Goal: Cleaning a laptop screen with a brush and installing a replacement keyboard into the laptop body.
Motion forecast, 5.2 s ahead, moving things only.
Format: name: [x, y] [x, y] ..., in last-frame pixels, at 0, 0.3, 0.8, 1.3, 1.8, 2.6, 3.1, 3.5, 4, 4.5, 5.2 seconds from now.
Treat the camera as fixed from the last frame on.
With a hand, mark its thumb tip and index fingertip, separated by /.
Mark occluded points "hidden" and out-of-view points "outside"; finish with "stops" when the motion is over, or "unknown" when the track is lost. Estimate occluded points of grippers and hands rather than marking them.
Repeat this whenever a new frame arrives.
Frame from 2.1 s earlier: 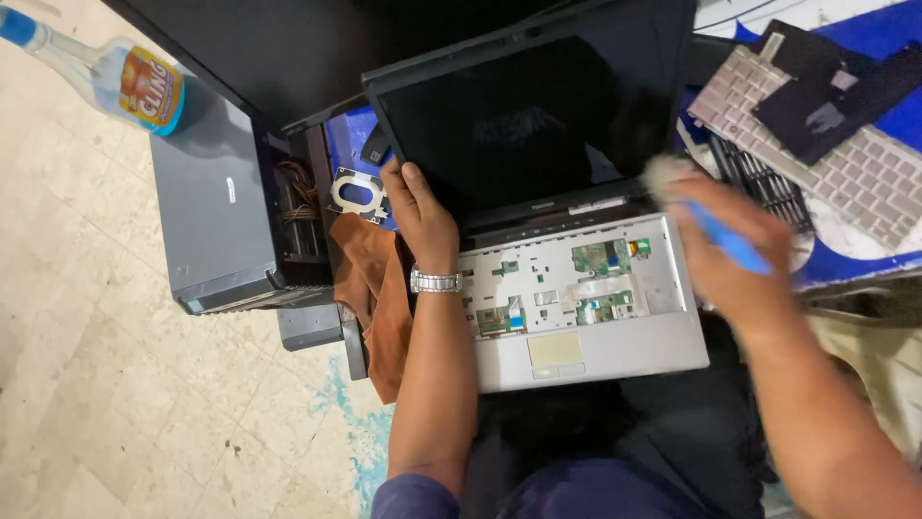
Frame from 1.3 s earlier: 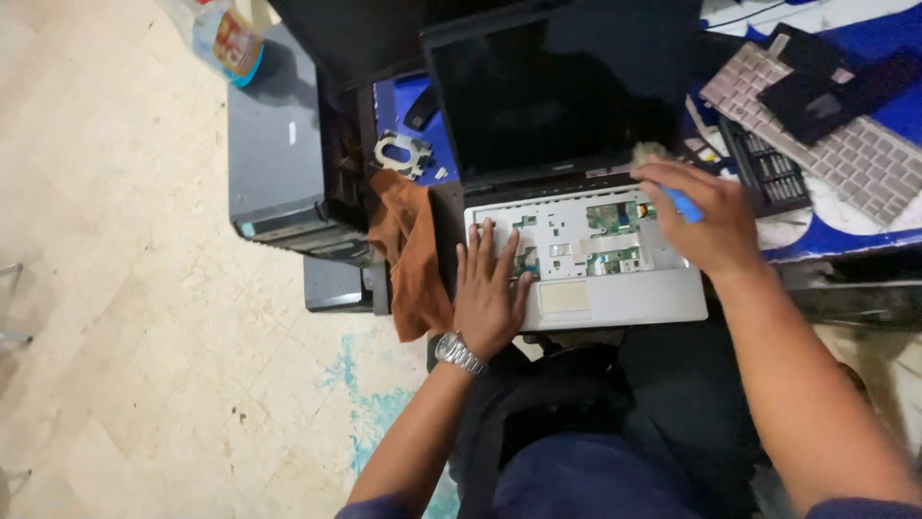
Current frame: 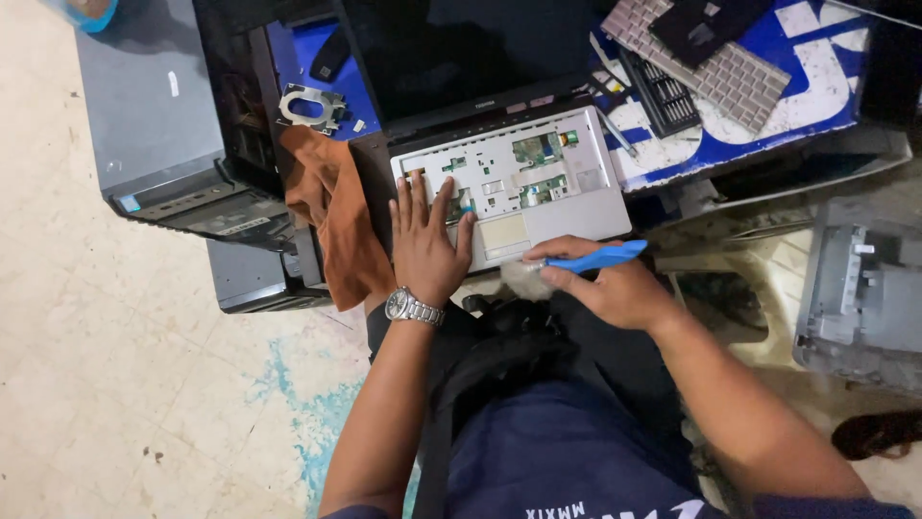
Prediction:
blue-handled brush: [568, 265] [661, 198] [657, 131] [620, 131] [624, 143] stops
slim gray screwdriver: [617, 133] [617, 133] [617, 133] [663, 133] [708, 133] [674, 87] [666, 93] [659, 99] [650, 106] stops
left hand: [473, 213]/[450, 179] [513, 273]/[476, 195] [493, 278]/[477, 209] [483, 287]/[475, 213] [481, 290]/[474, 213] [483, 286]/[473, 211] [485, 283]/[473, 210] [481, 286]/[474, 212] [482, 292]/[474, 211] [482, 281]/[475, 207] [483, 254]/[442, 198]
right hand: [538, 267]/[524, 249] [640, 192]/[677, 145] [635, 147]/[682, 74] [618, 138]/[618, 102] [703, 140]/[702, 133] [681, 96]/[687, 99] [695, 101]/[685, 78] [668, 109]/[668, 94] [647, 129]/[643, 122] [641, 125]/[648, 114] [641, 115]/[652, 115]

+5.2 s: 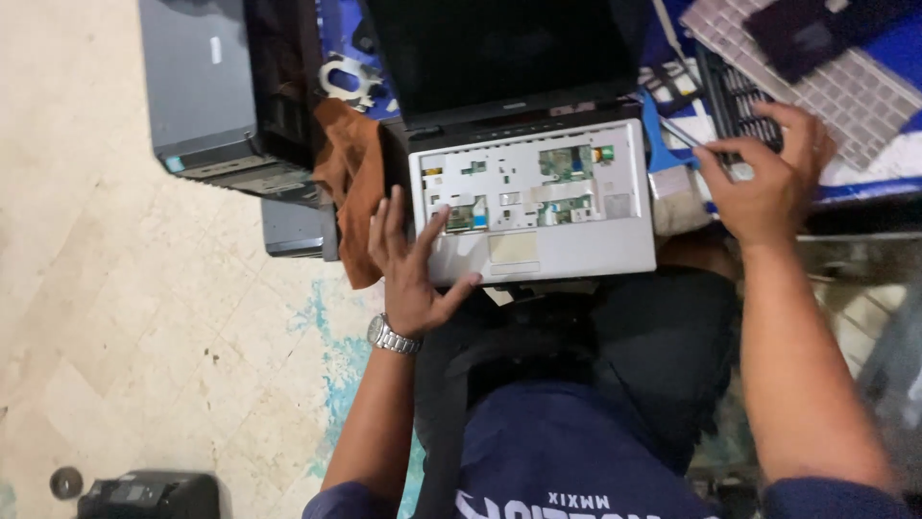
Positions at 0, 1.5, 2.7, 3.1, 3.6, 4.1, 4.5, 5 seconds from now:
silver laptop keyboard: [801, 79] [801, 79] [793, 77] [797, 69] [884, 88] [560, 202] [527, 217] [523, 191]
left hand: [479, 275]/[446, 211] [420, 216]/[373, 170] [447, 230]/[438, 193] [445, 228]/[437, 193] [443, 226]/[437, 195] [441, 234]/[392, 190] [426, 257]/[407, 205] [442, 248]/[426, 205]
right hand: [699, 142]/[712, 146] [710, 152]/[723, 158] [821, 159]/[858, 72] [817, 162]/[855, 72] outside/[884, 75] [619, 278]/[618, 221] [603, 272]/[586, 215] [589, 238]/[579, 206]

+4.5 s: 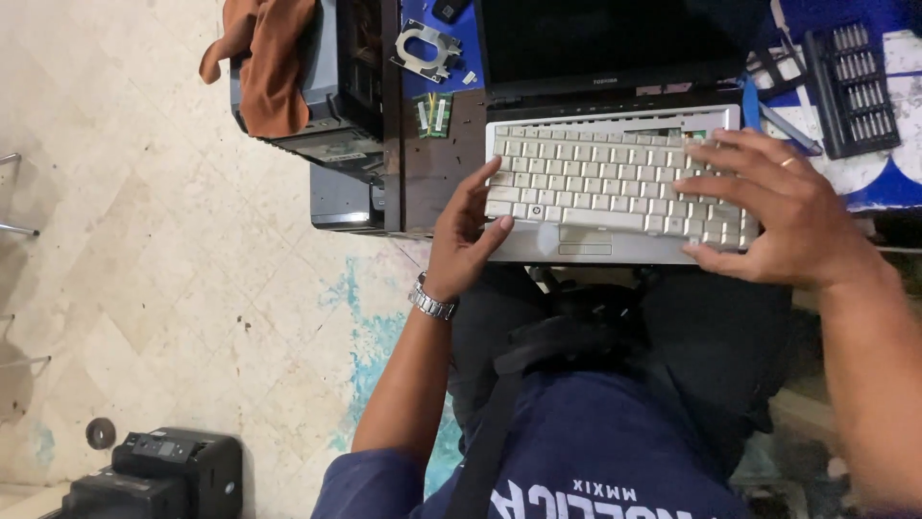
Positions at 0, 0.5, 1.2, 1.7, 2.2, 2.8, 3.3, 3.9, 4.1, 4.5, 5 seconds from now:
silver laptop keyboard: [617, 185] [609, 160] [611, 132] [615, 137] [617, 137] [614, 137] [613, 142] [625, 139] [622, 141] [612, 126] [608, 130]
left hand: [509, 218]/[495, 164] [521, 212]/[508, 167] [516, 164]/[507, 137] [513, 164]/[496, 129] [510, 171]/[508, 162] [522, 188]/[521, 193] [528, 209]/[525, 210] [518, 194]/[513, 190] [507, 183]/[505, 173] [520, 183]/[497, 142] [517, 186]/[501, 192]
right hand: [691, 248]/[684, 185] [675, 213]/[671, 178] [701, 135]/[717, 115] [567, 185]/[562, 165] [542, 171]/[544, 164] [547, 171]/[546, 186] [525, 174]/[552, 207] [543, 184]/[547, 184] [542, 189]/[545, 186] [532, 171]/[540, 176] [537, 184]/[541, 183]

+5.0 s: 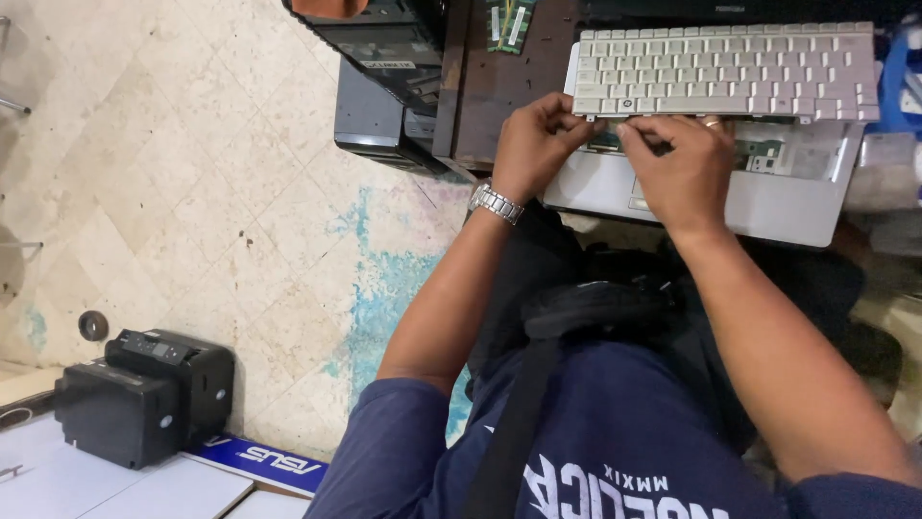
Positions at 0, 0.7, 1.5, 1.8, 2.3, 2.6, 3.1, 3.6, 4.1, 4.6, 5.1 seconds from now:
silver laptop keyboard: [725, 74] [732, 68] [726, 72] [724, 73] [723, 73] [723, 72] [724, 71] [722, 72] [724, 84] [732, 95] [719, 83]
left hand: [600, 126]/[578, 130] [590, 149]/[590, 144] [587, 129]/[579, 124] stops
right hand: [620, 127]/[626, 127] [633, 122]/[632, 118] [624, 127]/[630, 126] [622, 131]/[626, 131] [622, 130]/[628, 131] [624, 130]/[628, 135] [624, 132]/[631, 130] [624, 135]/[626, 138] [630, 145]/[628, 140] [642, 140]/[639, 161] [643, 131]/[638, 134]

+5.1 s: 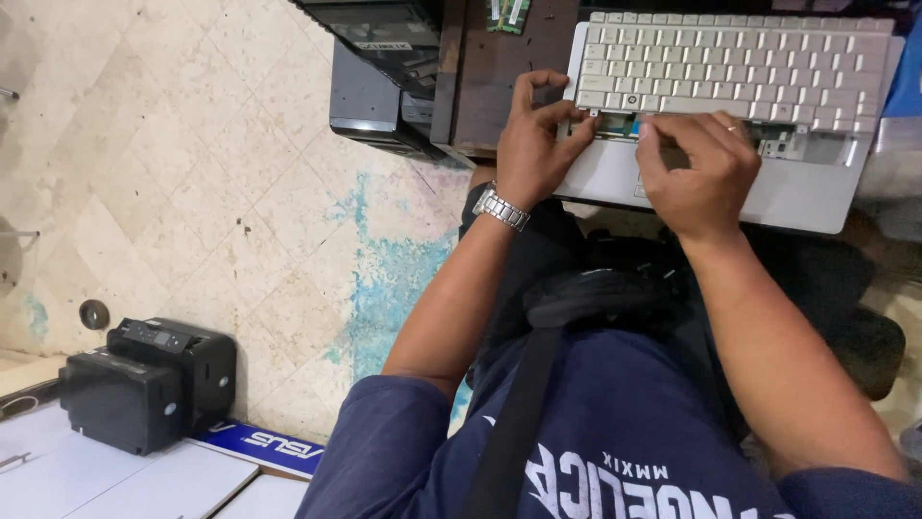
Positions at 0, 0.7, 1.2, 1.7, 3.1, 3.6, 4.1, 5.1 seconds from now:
left hand: [597, 121]/[581, 127] [598, 125]/[585, 123] [597, 123]/[587, 124] [598, 125]/[587, 123] [576, 127]/[578, 133] [584, 159]/[604, 138] [582, 162]/[602, 135] [583, 101]/[571, 72]
right hand: [651, 122]/[645, 124] [642, 126]/[635, 111] [638, 131]/[632, 112] [637, 128]/[635, 114] [630, 123]/[629, 133] [633, 117]/[631, 129] [631, 120]/[628, 127] [837, 107]/[880, 68]

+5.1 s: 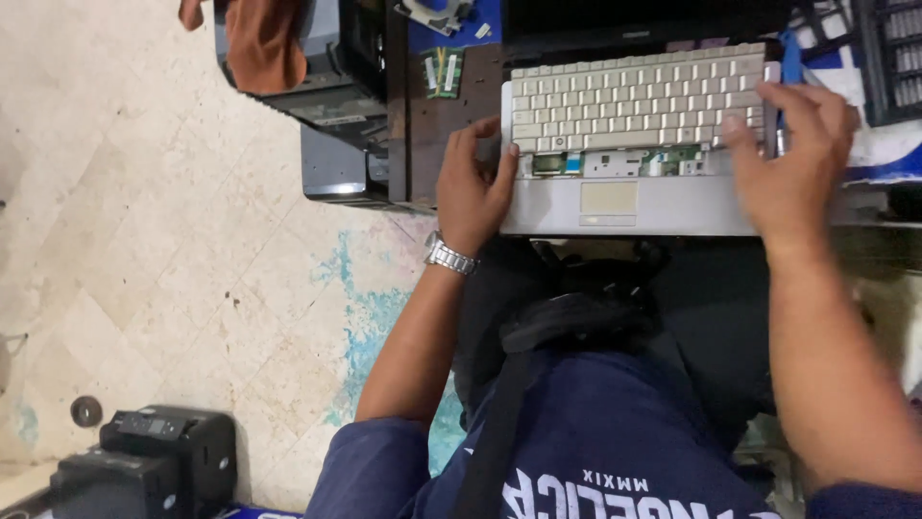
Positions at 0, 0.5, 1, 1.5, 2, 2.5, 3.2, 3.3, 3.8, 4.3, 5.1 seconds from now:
silver laptop keyboard: [637, 101] [638, 92] [640, 97] [636, 101] [630, 114] [621, 121] [606, 128] [617, 120] [630, 121] [635, 122] [637, 124]
left hand: [511, 149]/[498, 126] [516, 128]/[507, 97] [517, 135]/[510, 103] [516, 142]/[510, 108] [518, 153]/[494, 97] [510, 158]/[491, 116] [501, 167]/[483, 134] [511, 155]/[494, 120] [514, 149]/[504, 115] [524, 152]/[509, 133] [520, 151]/[497, 97]
right hand: [733, 124]/[758, 89] [728, 122]/[751, 89] [730, 117]/[748, 95] [763, 116]/[775, 83] [737, 138]/[828, 42] [736, 144]/[742, 61] [727, 150]/[738, 65] [729, 143]/[742, 60] [722, 136]/[747, 52] [723, 137]/[746, 59] [715, 138]/[746, 49]

